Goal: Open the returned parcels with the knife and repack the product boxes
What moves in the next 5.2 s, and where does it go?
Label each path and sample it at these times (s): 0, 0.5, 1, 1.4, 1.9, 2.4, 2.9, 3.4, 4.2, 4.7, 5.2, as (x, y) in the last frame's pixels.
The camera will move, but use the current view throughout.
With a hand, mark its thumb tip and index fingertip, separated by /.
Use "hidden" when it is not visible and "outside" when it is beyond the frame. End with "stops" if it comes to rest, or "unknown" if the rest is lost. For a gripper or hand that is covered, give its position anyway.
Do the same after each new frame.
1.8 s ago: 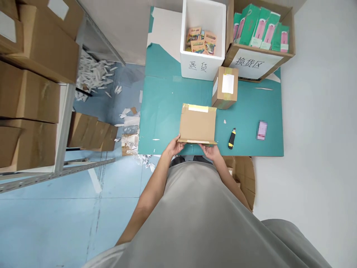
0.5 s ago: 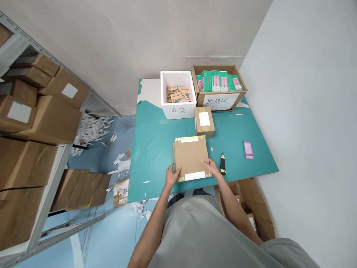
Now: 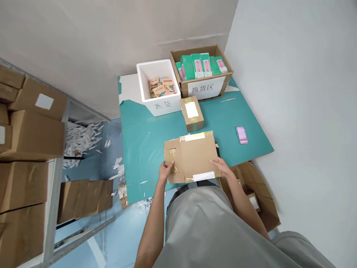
flattened cardboard box: (192, 158) (207, 162) (220, 195) (204, 251) outside outside stops
left hand: (174, 160)/(171, 160) (199, 162)/(195, 157) (223, 210)/(221, 199) outside outside outside (226, 240)/(229, 229) (230, 211)/(232, 203) (235, 194)/(241, 187) (237, 186)/(242, 186) (232, 192)/(237, 186)
right hand: (209, 160)/(208, 157) (238, 176)/(238, 172) outside outside outside outside (243, 251)/(242, 250) (244, 227)/(243, 225) (245, 203)/(252, 202) (246, 196)/(254, 196) (246, 208)/(256, 204)

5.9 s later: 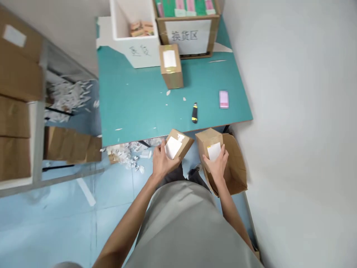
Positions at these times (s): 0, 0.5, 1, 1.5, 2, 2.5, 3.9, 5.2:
narrow brown parcel with white label: (177, 146) (140, 117) (138, 114) (128, 84) (129, 68) (129, 66) (128, 71) (128, 71)
small brown parcel with white label: (210, 147) (165, 115) (161, 113) (148, 84) (150, 70) stops
brown parcel with yellow tape: (171, 65) (171, 65) (171, 65) (171, 65) (169, 63) (172, 90) (149, 120) (148, 120)
left hand: (177, 157)/(163, 139) (148, 123)/(129, 115) (154, 133)/(146, 117) (146, 102)/(143, 90) (145, 88)/(145, 79) (146, 85)/(144, 75) (137, 129)/(137, 128) (126, 122)/(131, 123)
right hand: (204, 155)/(223, 144) (160, 119)/(173, 109) (158, 127)/(169, 115) (147, 98)/(156, 88) (158, 74)/(175, 66) (164, 103)/(176, 93) (162, 129)/(167, 125) (166, 120)/(169, 120)

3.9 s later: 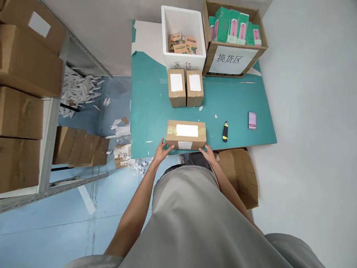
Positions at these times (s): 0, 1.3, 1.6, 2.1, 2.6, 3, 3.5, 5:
brown parcel with yellow tape: (186, 135) (187, 136) (187, 136) (188, 134) (188, 132) (188, 138) (200, 140) (171, 139)
left hand: (175, 144)/(172, 141) (166, 136)/(169, 136) (171, 147)/(172, 141) (173, 138)/(173, 138) (172, 146)/(172, 144) (171, 138)/(169, 139) (196, 149)/(198, 143) (152, 150)/(153, 148)
right hand: (199, 145)/(200, 140) (207, 139)/(205, 137) (199, 148)/(200, 143) (205, 139)/(203, 138) (204, 142)/(203, 140) (205, 136)/(204, 138) (222, 139)/(218, 141) (161, 150)/(165, 141)

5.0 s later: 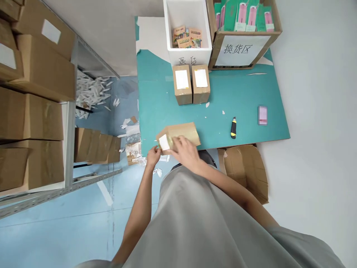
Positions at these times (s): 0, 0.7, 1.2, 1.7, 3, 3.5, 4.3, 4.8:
narrow brown parcel with white label: (182, 84) (182, 84) (182, 84) (182, 84) (191, 82) (205, 77) stops
small brown parcel with white label: (201, 83) (201, 83) (201, 83) (201, 83) hidden (222, 77) stops
brown parcel with yellow tape: (178, 138) (194, 129) (195, 131) (194, 124) (194, 132) (194, 132) (203, 130) (202, 132)
black and yellow utility knife: (234, 128) (234, 128) (234, 128) (234, 128) (234, 128) (234, 128) (232, 124) (202, 132)
left hand: (160, 148)/(162, 147) (178, 144)/(178, 143) (176, 136)/(175, 135) (175, 110)/(175, 115) (187, 93)/(184, 94) (195, 98)/(190, 97) (202, 140)/(185, 126) (195, 140)/(192, 128)
right hand: (170, 149)/(173, 140) (210, 139)/(212, 139) (213, 134)/(213, 132) (208, 108)/(209, 114) unknown

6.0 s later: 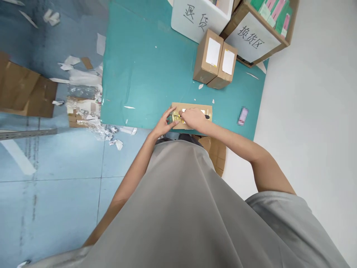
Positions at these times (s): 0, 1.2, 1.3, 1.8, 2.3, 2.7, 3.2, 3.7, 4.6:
brown parcel with yellow tape: (192, 116) (193, 116) (193, 116) (195, 115) (195, 116) (195, 114) (196, 116) (201, 115) (195, 117)
black and yellow utility knife: (192, 115) (217, 119) (218, 119) (189, 115) (187, 116) (185, 117) (217, 121) (218, 123) (220, 126)
left hand: (179, 122)/(176, 107) (178, 121)/(169, 107) (177, 121)/(169, 107) (179, 120)/(171, 107) (179, 122)/(175, 109) (181, 122)/(177, 109) (181, 122)/(176, 110) (192, 108)/(184, 104) (179, 106)/(171, 105)

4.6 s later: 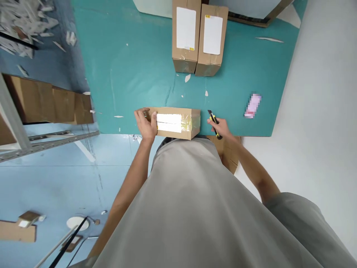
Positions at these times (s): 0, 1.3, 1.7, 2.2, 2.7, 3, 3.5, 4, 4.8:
brown parcel with yellow tape: (173, 123) (185, 118) (185, 117) (185, 119) (186, 119) (184, 117) stops
black and yellow utility knife: (215, 125) (175, 129) (171, 127) (174, 141) (208, 131) (209, 130) (206, 125) (205, 138) (206, 139)
left hand: (155, 112)/(150, 110) (171, 110)/(171, 108) (170, 109)/(171, 108) (167, 108)/(169, 108) (168, 123)/(168, 103) (189, 120)/(196, 107) (200, 124)/(202, 115) stops
right hand: (207, 119)/(210, 125) (166, 132)/(177, 120) (169, 130)/(176, 121) (173, 143)/(178, 133) (205, 127)/(206, 124) (207, 131)/(209, 122) (205, 126)/(207, 116) (204, 139)/(209, 130) (204, 142)/(207, 133)

